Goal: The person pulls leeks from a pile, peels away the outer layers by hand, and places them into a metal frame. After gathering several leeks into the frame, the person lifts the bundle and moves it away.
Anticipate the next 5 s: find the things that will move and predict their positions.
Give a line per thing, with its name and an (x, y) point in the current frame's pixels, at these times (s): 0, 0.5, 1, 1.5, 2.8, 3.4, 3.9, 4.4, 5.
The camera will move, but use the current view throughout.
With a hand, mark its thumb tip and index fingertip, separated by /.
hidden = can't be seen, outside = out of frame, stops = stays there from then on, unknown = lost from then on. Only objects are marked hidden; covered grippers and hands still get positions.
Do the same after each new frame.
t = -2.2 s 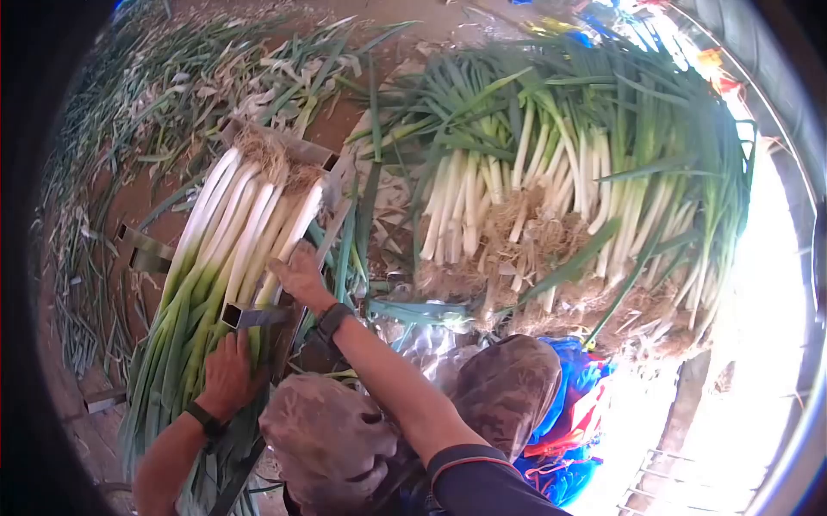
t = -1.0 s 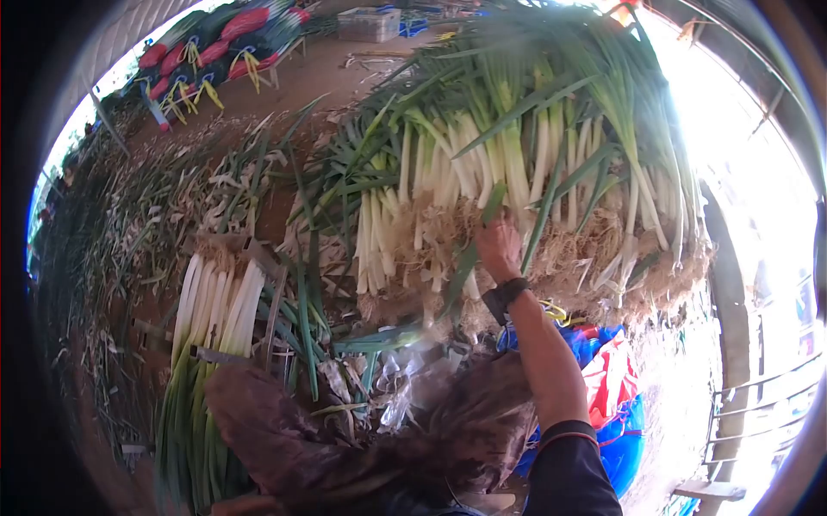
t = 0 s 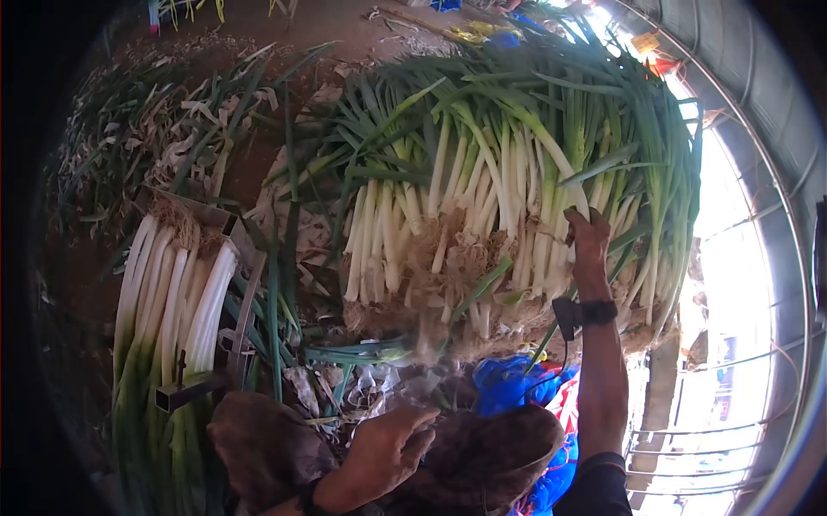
bunch of leeks: (548, 144) (453, 148) (439, 155) (325, 319) (311, 297) (307, 289) (335, 303) (327, 313) (321, 332)
left hand: (432, 433)/(433, 413) (426, 427)/(428, 406) (424, 413)/(416, 385) (394, 401)/(388, 399) (365, 384)/(355, 372) (369, 382)/(357, 374) (373, 386)/(372, 377) (378, 395)/(372, 382) (379, 422)/(370, 400)
right hand: (570, 212)/(569, 213) (502, 217)/(508, 190) (468, 233)/(483, 224) (389, 449)/(387, 426) (405, 308)/(404, 298) (425, 221)/(439, 219) (402, 394)/(401, 374) (430, 266)/(430, 264) (440, 211)/(438, 208)

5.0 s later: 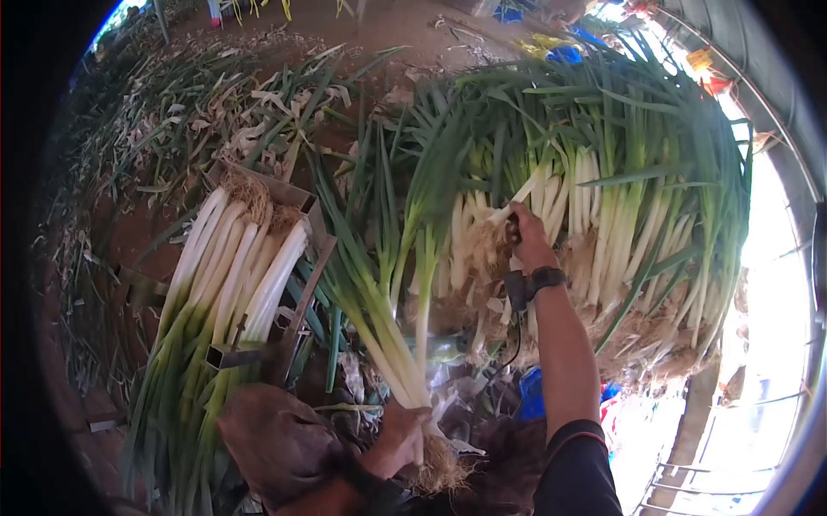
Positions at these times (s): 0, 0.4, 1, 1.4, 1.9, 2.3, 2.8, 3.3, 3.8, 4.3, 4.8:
bunch of leeks: (385, 316) (397, 327) (400, 421) (382, 438) (365, 473) (350, 484) outside outside outside outside outside
left hand: (428, 410)/(423, 388) (425, 416)/(425, 399) (408, 510)/(407, 486) (393, 501)/(401, 484) outside outside/(379, 515) outside outside outside/(452, 508) outside outside/(458, 475)
right hand: (510, 214)/(508, 211) (559, 307)/(553, 299) outside/(413, 515) outside/(416, 514) (404, 401)/(381, 387) outside (392, 501)/(370, 479) outside outside unknown

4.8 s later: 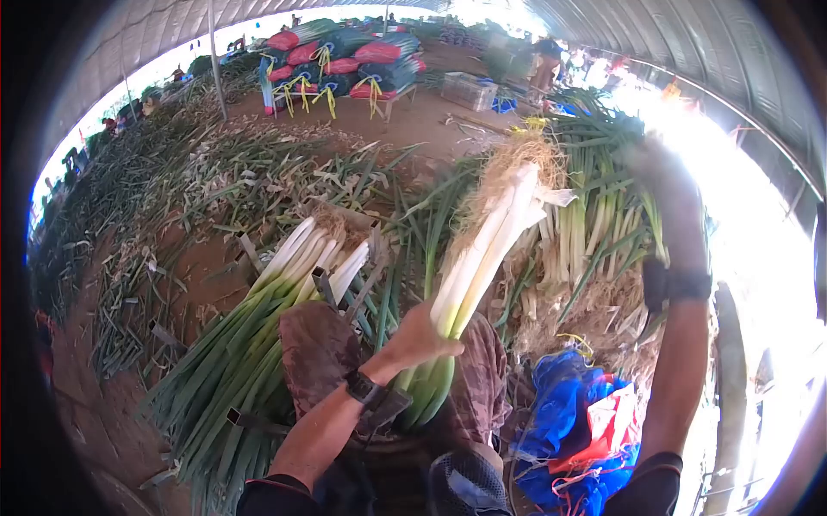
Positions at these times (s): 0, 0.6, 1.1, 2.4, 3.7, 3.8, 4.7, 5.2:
bunch of leeks: (455, 307) (476, 325) (492, 179) (253, 299) (288, 272) stops
left hand: (461, 343)/(457, 302) (481, 343)/(452, 304) (478, 169)/(469, 106) (241, 302)/(237, 284) (281, 323)/(281, 293) (267, 325)/(269, 302) (375, 426)/(376, 420) (502, 349)/(507, 346)
right hand: (659, 162)/(647, 139) (512, 262)/(500, 237) unknown

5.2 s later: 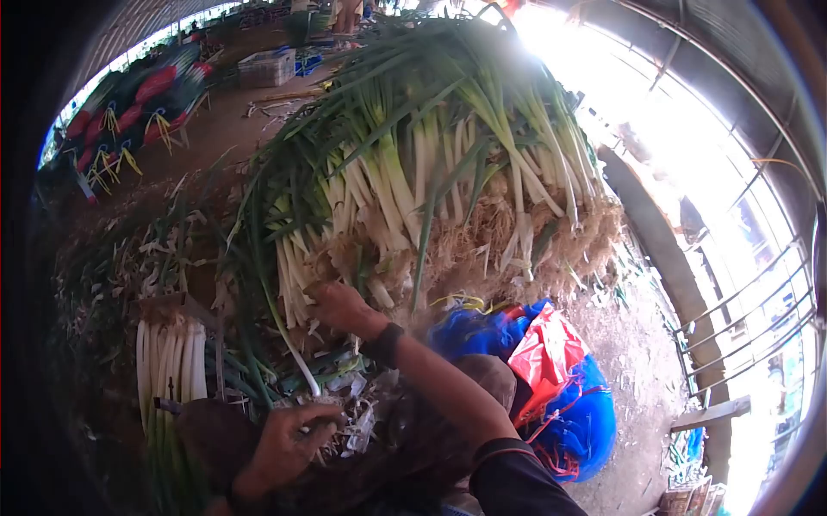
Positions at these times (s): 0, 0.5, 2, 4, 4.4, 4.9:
bunch of leeks: hidden hidden hidden (293, 320) (255, 267) (279, 323)
left hand: (332, 429)/(338, 417) (307, 350)/(313, 340) (343, 351)/(346, 341) (316, 383)/(315, 378) (273, 355)/(278, 358) (301, 399)/(306, 396)
right hand: (309, 309)/(309, 295) (311, 285)/(312, 275) (480, 249)/(484, 235) (298, 313)/(300, 310) (477, 227)/(479, 218) (555, 259)/(552, 251)

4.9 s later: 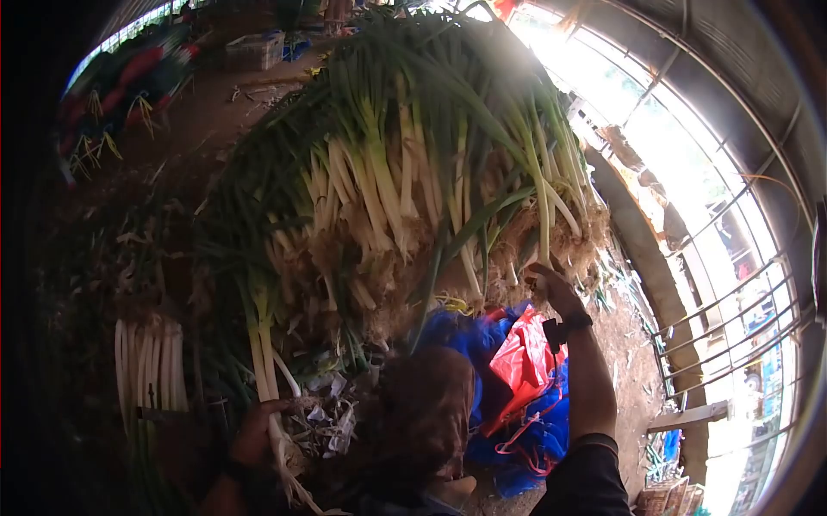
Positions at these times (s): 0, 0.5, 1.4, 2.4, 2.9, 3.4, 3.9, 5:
bunch of leeks: (260, 329) (258, 359) (221, 482) hidden hidden (173, 503) outside outside
left hand: (285, 408)/(289, 404) (298, 436)/(299, 426) outside/(230, 504) unknown
right hand: (543, 267)/(539, 257) (373, 377)/(378, 338) (239, 473)/(199, 466) unknown

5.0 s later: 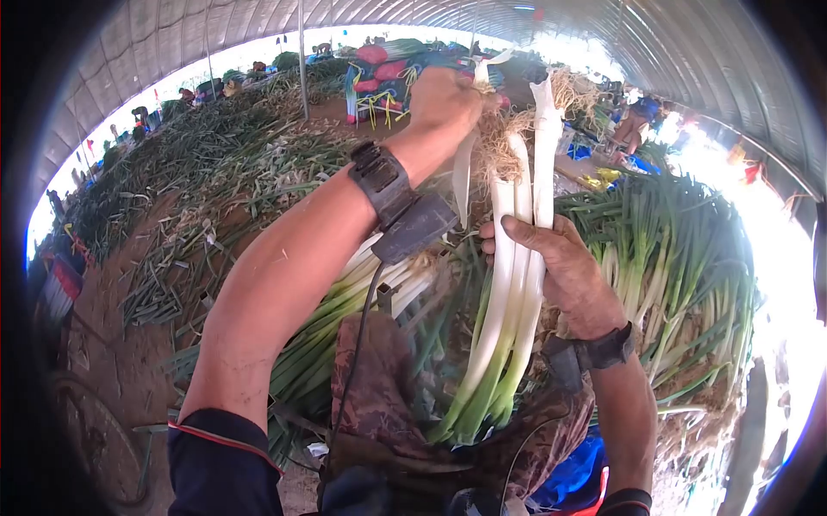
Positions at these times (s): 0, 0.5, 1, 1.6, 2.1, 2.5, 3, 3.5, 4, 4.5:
bunch of leeks: (507, 316) (510, 306) (532, 326) (539, 347) (534, 346) (536, 367) (516, 371) (553, 328) (531, 334) (510, 254)
left hand: (489, 103)/(478, 108) (497, 98)/(480, 100) (461, 217)/(481, 142) (371, 55)/(373, 53) (480, 211)/(515, 180) (349, 92)/(352, 80) (439, 202)/(452, 200) (492, 339)/(520, 259) (560, 340)/(567, 320) (547, 299)/(555, 257)
right hand: (509, 225)/(492, 224) (517, 207)/(501, 212) (532, 279)/(522, 263) (536, 313)/(530, 286) (538, 313)/(526, 290) (536, 345)/(527, 316) (514, 345)/(508, 316) (632, 147)/(606, 152) (634, 121)/(560, 131) (484, 27)/(439, 47)

